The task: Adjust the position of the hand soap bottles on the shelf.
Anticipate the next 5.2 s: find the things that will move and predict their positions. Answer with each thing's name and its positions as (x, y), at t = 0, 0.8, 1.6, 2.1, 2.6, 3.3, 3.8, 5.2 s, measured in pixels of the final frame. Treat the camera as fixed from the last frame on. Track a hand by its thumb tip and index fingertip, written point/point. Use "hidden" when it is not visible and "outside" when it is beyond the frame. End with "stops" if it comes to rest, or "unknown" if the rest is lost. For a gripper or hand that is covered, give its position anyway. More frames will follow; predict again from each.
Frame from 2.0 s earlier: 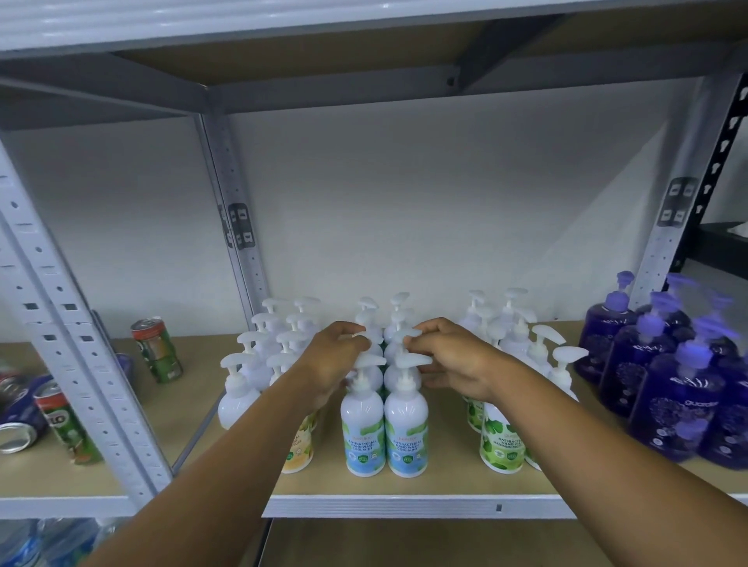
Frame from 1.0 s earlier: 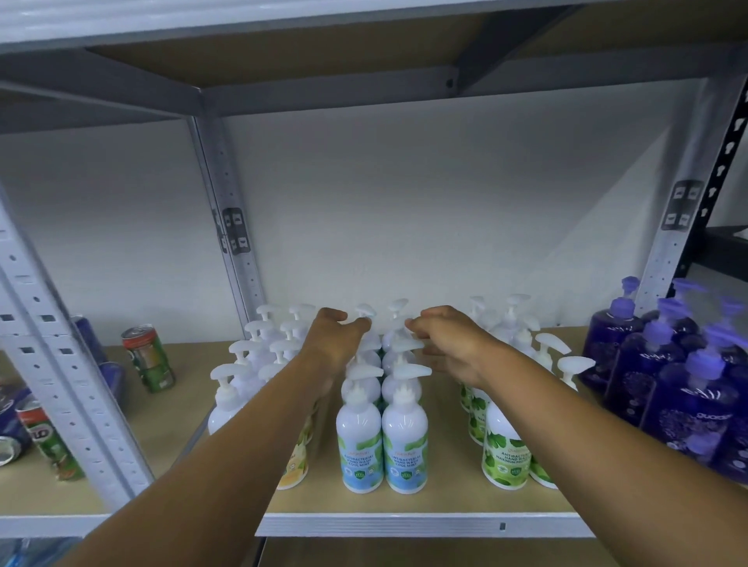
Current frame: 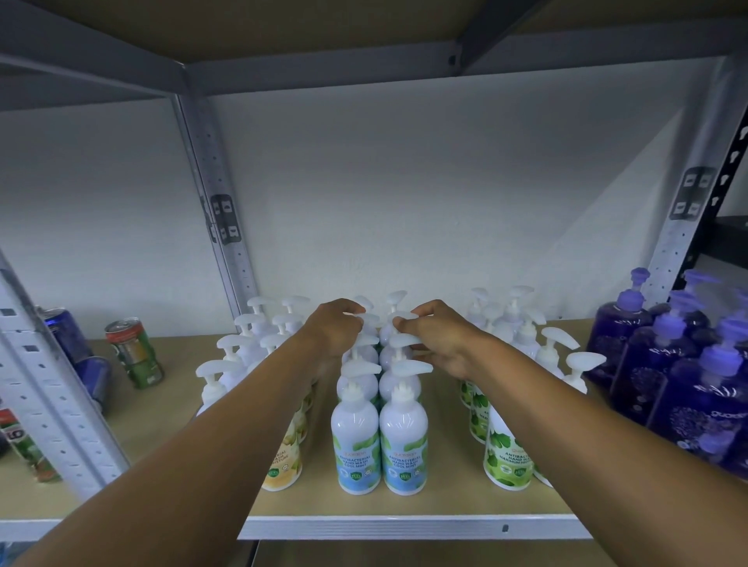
white pump bottle with green label: (545, 474) (545, 474) (545, 474) (545, 474) (545, 474) (574, 442) (566, 439) (562, 438)
white pump bottle with green label: hidden hidden hidden hidden (525, 398) hidden hidden (503, 389)
left hand: (354, 321)/(363, 310) (353, 300)/(354, 283) (371, 297)/(365, 304) (375, 287)/(361, 307) (462, 274)/(458, 276) (545, 373)/(520, 344) (549, 365)/(528, 360) (519, 332)/(498, 328)
right hand: (396, 320)/(409, 325) (402, 303)/(399, 296) (397, 305)/(404, 303) (398, 295)/(400, 301) (552, 269)/(542, 275) (599, 377)/(587, 347) (578, 370)/(586, 359) (563, 340)/(554, 334)

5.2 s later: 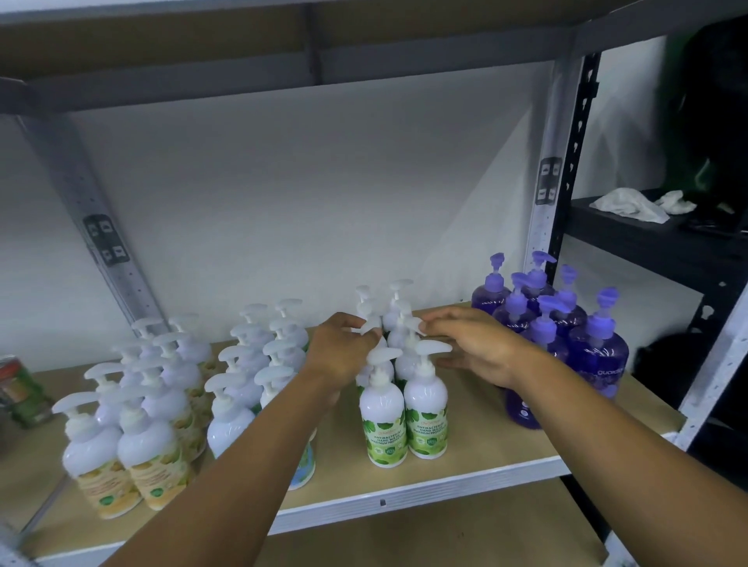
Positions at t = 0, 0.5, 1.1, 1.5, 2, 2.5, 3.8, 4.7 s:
left hand: (379, 326)/(367, 324) (371, 333)/(381, 322) (368, 314)/(360, 307) (379, 301)/(360, 304) (367, 309)/(375, 306) (367, 309)/(373, 305) (373, 288)/(359, 288) (375, 278)/(355, 279)
right hand: (419, 329)/(415, 324) (430, 317)/(418, 320) (424, 298)/(420, 312) (398, 308)/(402, 311) (414, 308)/(403, 305) (415, 306)/(405, 306) (398, 291)/(399, 293) (412, 283)/(418, 275)

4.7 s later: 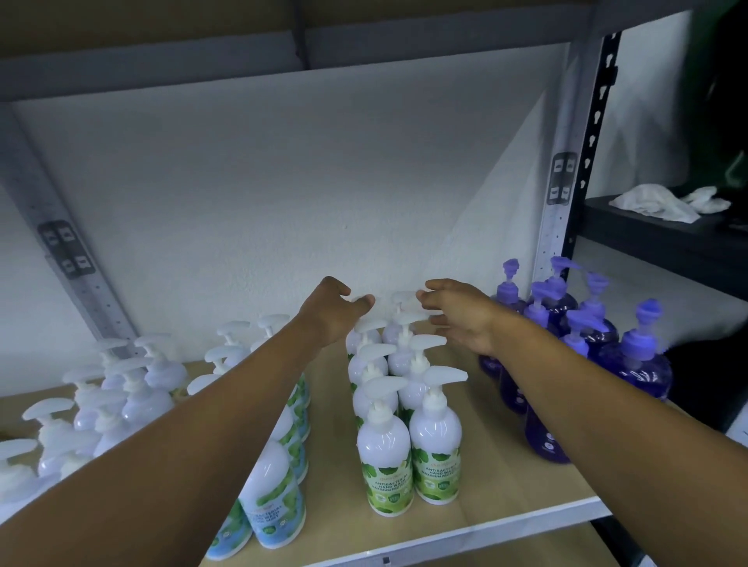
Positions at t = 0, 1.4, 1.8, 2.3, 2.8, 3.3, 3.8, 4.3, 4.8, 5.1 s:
purple pump soap bottle: (554, 415) (574, 408) (570, 409) (571, 409) (564, 405) stops
purple pump soap bottle: (633, 374) (633, 402) stops
purple pump soap bottle: (538, 338) (538, 338) (538, 338) (538, 338) (538, 338) (534, 350) (534, 352) (530, 352) stops
left hand: (373, 290)/(350, 290) (608, 321)/(589, 310) (599, 312)/(570, 316) (598, 311)/(570, 312) (550, 289)/(529, 276) (543, 292)/(543, 277) (557, 289)/(548, 288) (555, 290)/(542, 285) (556, 290)/(536, 280) (528, 259)/(496, 253)
right hand: (415, 295)/(421, 285) (651, 315)/(642, 296) (648, 316)/(652, 303) (648, 316)/(649, 301) (621, 276)/(615, 267) (596, 291)/(577, 281) (595, 293)/(587, 280) (597, 293)/(597, 284) (599, 287)/(600, 282) (574, 261)/(574, 255)

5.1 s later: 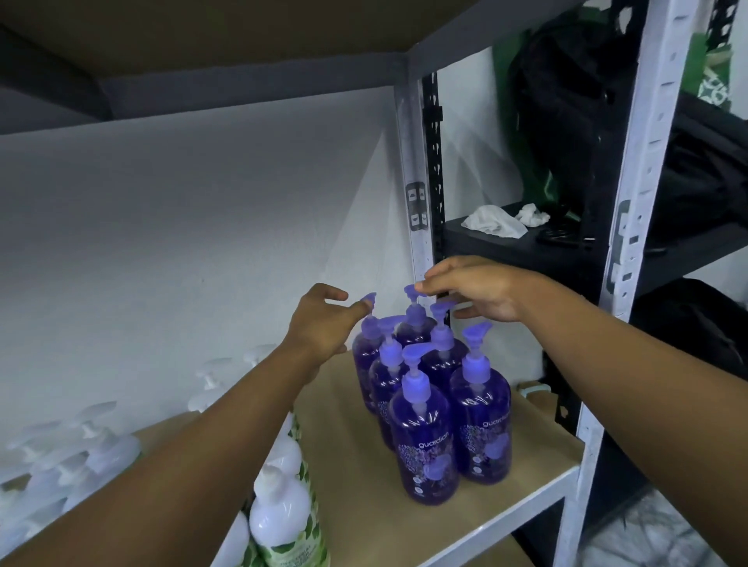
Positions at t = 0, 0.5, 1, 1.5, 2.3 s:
left hand: (373, 295)/(348, 291) (372, 301)/(368, 292) (367, 304)/(371, 291) (367, 305)/(373, 291) (324, 300)/(331, 292)
right hand: (416, 291)/(420, 284) (418, 305)/(409, 291) (421, 296)/(414, 290) (423, 295)/(413, 290) (417, 261)/(416, 259)

